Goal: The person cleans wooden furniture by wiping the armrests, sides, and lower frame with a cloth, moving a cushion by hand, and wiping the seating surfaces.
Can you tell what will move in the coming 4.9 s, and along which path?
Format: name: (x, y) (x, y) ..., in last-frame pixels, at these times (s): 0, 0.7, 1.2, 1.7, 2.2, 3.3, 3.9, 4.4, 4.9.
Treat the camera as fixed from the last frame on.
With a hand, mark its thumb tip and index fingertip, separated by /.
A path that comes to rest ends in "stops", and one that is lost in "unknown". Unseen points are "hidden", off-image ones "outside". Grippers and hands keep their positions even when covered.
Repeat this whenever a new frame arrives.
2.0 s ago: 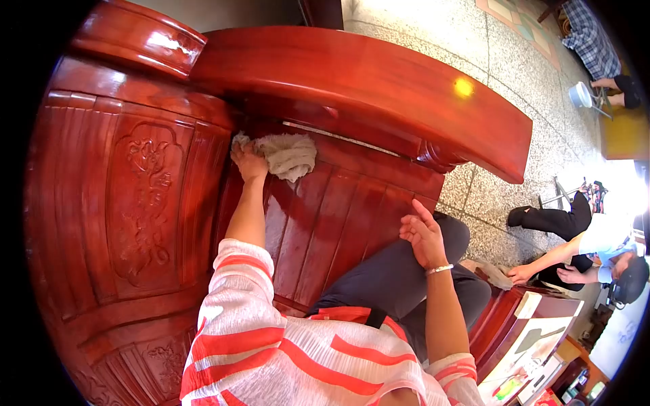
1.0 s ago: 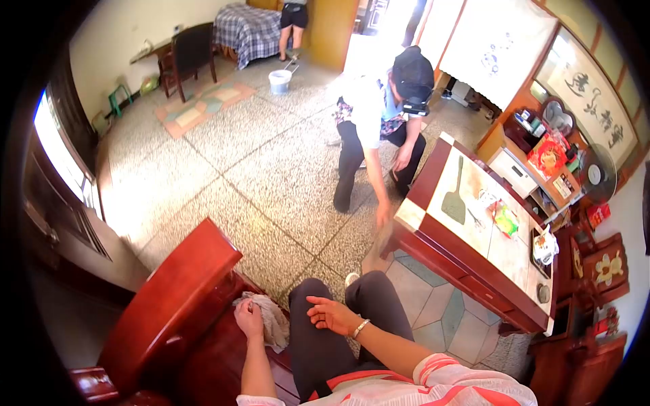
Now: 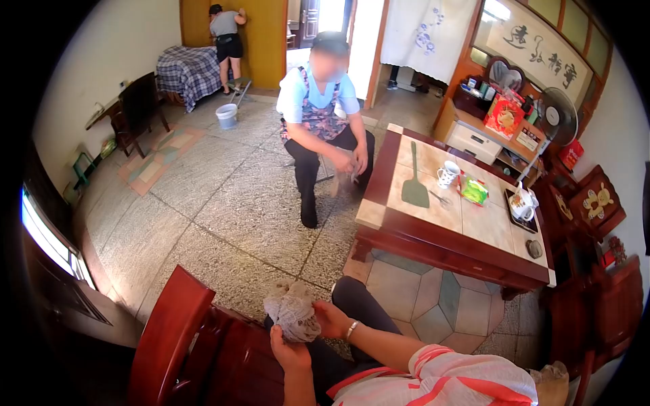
grey cleaning cloth: (292, 312) (301, 314) (314, 309) (284, 307) (194, 288) (142, 358) (188, 306) (212, 292) (197, 281)
left hand: (275, 327)/(281, 319) (307, 336)/(299, 336) (273, 333)/(269, 329) (147, 326)/(143, 321) (146, 329)/(140, 322) (133, 398)/(124, 391) stops
right hand: (309, 302)/(293, 307) (311, 309)/(294, 317) (321, 300)/(303, 305) (293, 293)/(277, 298) (188, 282)/(187, 270) (135, 359)/(133, 356) (181, 305)/(175, 295) (203, 285)/(193, 273) (181, 279)/(176, 273)

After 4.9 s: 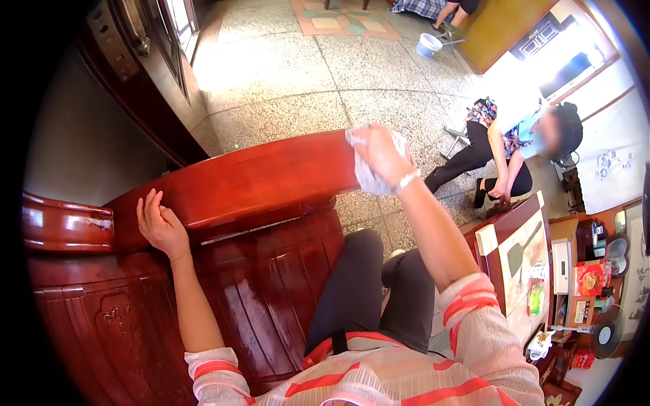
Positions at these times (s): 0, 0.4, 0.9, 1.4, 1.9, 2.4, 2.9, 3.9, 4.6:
grey cleaning cloth: (374, 164) (374, 160) (281, 198) (365, 186) (354, 167) (227, 195) (211, 226) (258, 229) (124, 199)
left hand: (160, 207)/(158, 192) (161, 206)/(160, 190) (163, 204)/(162, 190) (162, 206)/(161, 192) (131, 226)/(125, 213) (121, 220)/(112, 208) (121, 221)/(111, 211) (258, 240)/(237, 226) (134, 199)/(125, 193)
right hand: (359, 146)/(356, 136) (359, 143)/(357, 135) (269, 199)/(268, 199) (363, 176)/(355, 163) (347, 145)/(350, 129) (207, 183)/(205, 165) (203, 223)/(193, 210) (352, 253)/(337, 227) (359, 256)/(352, 239)

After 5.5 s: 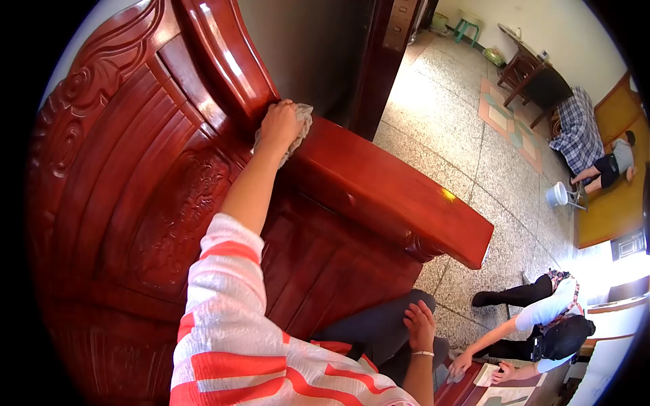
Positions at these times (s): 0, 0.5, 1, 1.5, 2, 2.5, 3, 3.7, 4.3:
grey cleaning cloth: (290, 129) (288, 227) (288, 148) (290, 143) (279, 223) (287, 155) (306, 164) (407, 201) (481, 308)
left hand: (300, 118)/(296, 107) (291, 211)/(292, 201) (292, 131)/(290, 123) (290, 127)/(290, 124) (285, 209)/(285, 200) (286, 137)/(285, 133) (308, 140)/(305, 131) (434, 191)/(433, 182) (494, 301)/(493, 293)
right hand: (419, 311)/(420, 302) (407, 301)/(406, 291) (402, 299)/(401, 290) (403, 301)/(402, 292) (403, 298)/(402, 289) (405, 300)/(403, 290) (405, 299)/(402, 291) (409, 303)/(406, 293) (492, 315)/(497, 299)

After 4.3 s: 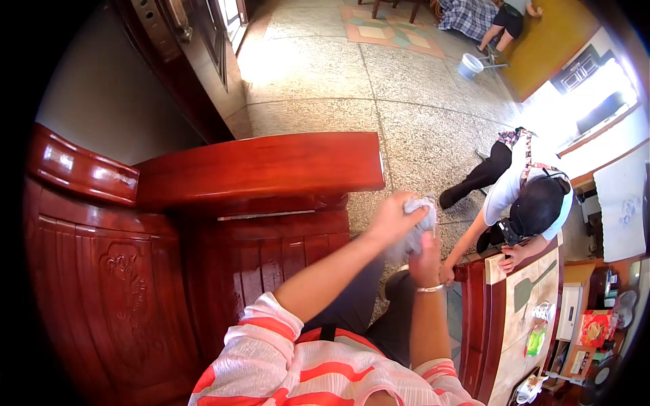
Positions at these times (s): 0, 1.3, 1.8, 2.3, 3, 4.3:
grey cleaning cloth: (414, 225) (403, 217) (338, 192) (415, 201) (385, 191) (405, 214)
left hand: (424, 211)/(421, 202) (269, 154)/(267, 142) (264, 154)/(266, 142) (265, 153)/(267, 141) (266, 154)/(268, 143) (266, 158)/(269, 146)
right hand: (429, 228)/(430, 206) (398, 212)/(401, 194) (336, 195)/(331, 190) (413, 196)/(413, 186) (390, 189)/(385, 173) (428, 189)/(412, 194)

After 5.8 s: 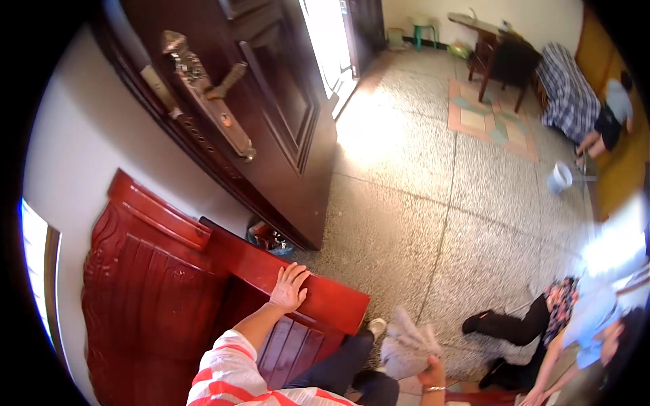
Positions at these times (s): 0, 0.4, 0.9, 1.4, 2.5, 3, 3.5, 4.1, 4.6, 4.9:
grey cleaning cloth: (408, 346) (424, 339) (447, 291) (457, 253) (382, 176) (381, 209) (340, 238) (245, 260) (308, 266) (284, 273)
left hand: (305, 291)/(306, 273) (209, 161)/(201, 142) (223, 101)/(226, 75) (240, 99)/(231, 71) (438, 258)/(434, 263) (473, 222)/(478, 217) (409, 240)/(407, 238) (376, 292)/(372, 295) (366, 276)/(361, 278) (370, 276)/(365, 278)
right hand: (431, 359)/(426, 338) (456, 334)/(441, 316) (478, 289)/(463, 280) (469, 247)/(456, 240) (372, 176)/(367, 186) (359, 210)/(365, 222) (323, 236)/(325, 245) (237, 251)/(231, 247) (301, 266)/(296, 269) (278, 273)/(273, 272)

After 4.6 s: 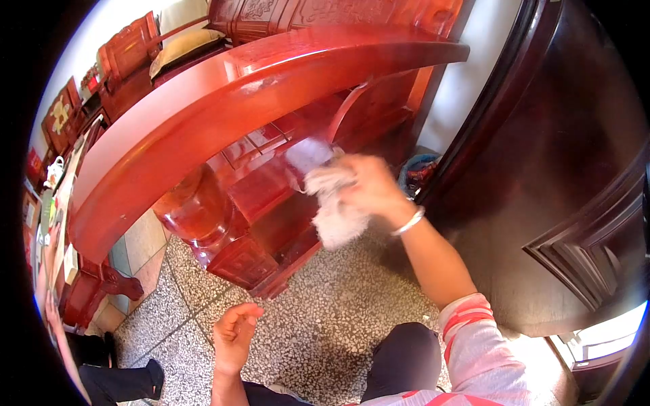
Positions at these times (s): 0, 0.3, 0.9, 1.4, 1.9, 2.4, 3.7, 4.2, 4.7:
grey cleaning cloth: (334, 203) (346, 165) (278, 280) (235, 265) (268, 225) (252, 202) (394, 120) (393, 121) (333, 152)
left hand: (253, 319)/(254, 307) (247, 327)/(248, 314) (265, 347)/(268, 336) (295, 357)/(296, 345) (296, 367)/(298, 356) (292, 365)/(294, 354) (295, 333)/(299, 320) (283, 332)/(287, 319) (301, 339)/(304, 330)
right hand: (340, 187)/(335, 172) (349, 150)/(354, 143) (278, 264)/(277, 254) (245, 276)/(233, 261) (275, 199)/(270, 180) (247, 198)/(246, 182) (405, 69)/(413, 67) (397, 63)/(404, 68) (324, 139)/(330, 124)

